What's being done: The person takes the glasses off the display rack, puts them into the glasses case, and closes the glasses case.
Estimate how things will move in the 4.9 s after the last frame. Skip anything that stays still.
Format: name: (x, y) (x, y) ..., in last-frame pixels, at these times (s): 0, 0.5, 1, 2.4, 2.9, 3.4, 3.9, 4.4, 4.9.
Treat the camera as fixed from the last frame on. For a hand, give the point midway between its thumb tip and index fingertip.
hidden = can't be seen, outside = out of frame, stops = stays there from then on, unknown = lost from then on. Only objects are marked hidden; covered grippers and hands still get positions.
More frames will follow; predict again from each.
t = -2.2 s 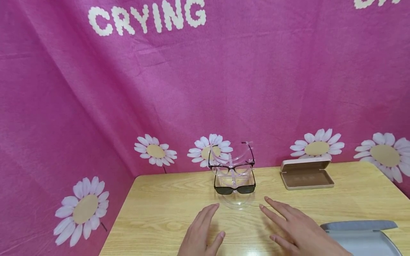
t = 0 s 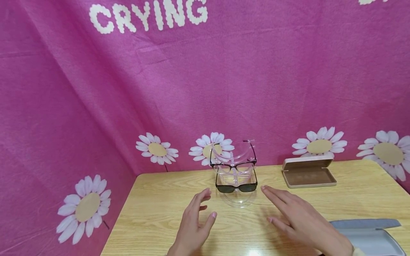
left hand: (216, 197) (214, 194) (213, 192) (211, 185) (212, 183) (212, 181) (213, 181) (213, 178) (213, 174)
right hand: (263, 198) (264, 195) (267, 190) (267, 183) (267, 181) (266, 178) (264, 174) (261, 172) (259, 171)

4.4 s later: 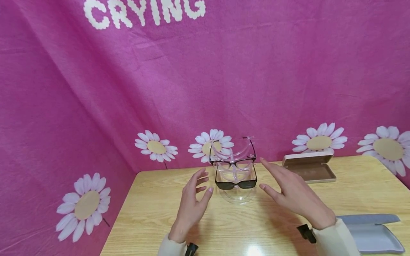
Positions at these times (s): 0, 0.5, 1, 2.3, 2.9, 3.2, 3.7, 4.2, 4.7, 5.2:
left hand: (212, 175) (213, 172) (211, 168) (211, 163) (213, 161) stops
right hand: (261, 170) (258, 168) (257, 166) (257, 160) (256, 159) (255, 158) stops

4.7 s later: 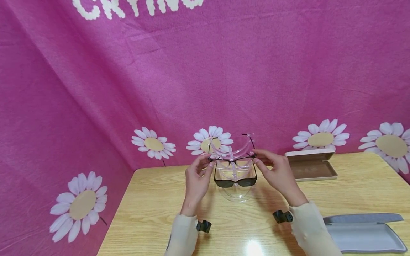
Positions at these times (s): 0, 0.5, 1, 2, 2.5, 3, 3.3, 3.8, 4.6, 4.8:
black-framed clear-lens glasses: (233, 160) (232, 160) (232, 160) (232, 160) (232, 161) (232, 163) (232, 163) (233, 166) (234, 173) (234, 174)
left hand: (215, 157) (214, 157) (213, 157) (213, 157) (212, 159) (212, 159) (213, 159) (213, 160) (212, 167) (212, 169)
right hand: (254, 154) (252, 154) (251, 154) (253, 155) (254, 155) (254, 156) (254, 156) (255, 158) (257, 164) (257, 165)

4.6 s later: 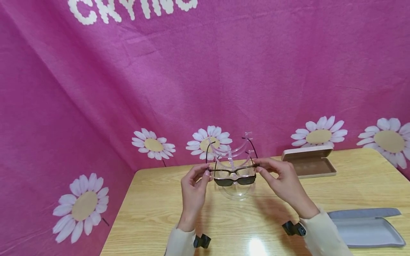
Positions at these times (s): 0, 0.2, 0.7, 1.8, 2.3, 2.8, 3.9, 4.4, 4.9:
black-framed clear-lens glasses: (233, 171) (233, 173) (236, 180) (239, 190) (239, 189) (239, 187) stops
left hand: (211, 167) (211, 168) (215, 175) (215, 186) (214, 185) (213, 180) (215, 179) (216, 181) (219, 183)
right hand: (255, 162) (255, 164) (259, 169) (265, 183) (266, 181) (266, 178) (269, 172) (268, 174) (268, 176)

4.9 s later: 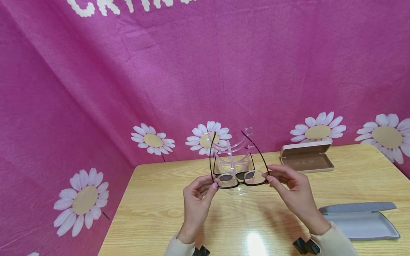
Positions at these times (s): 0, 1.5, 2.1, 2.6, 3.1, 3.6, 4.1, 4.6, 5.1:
right hand: (267, 171) (263, 180) stops

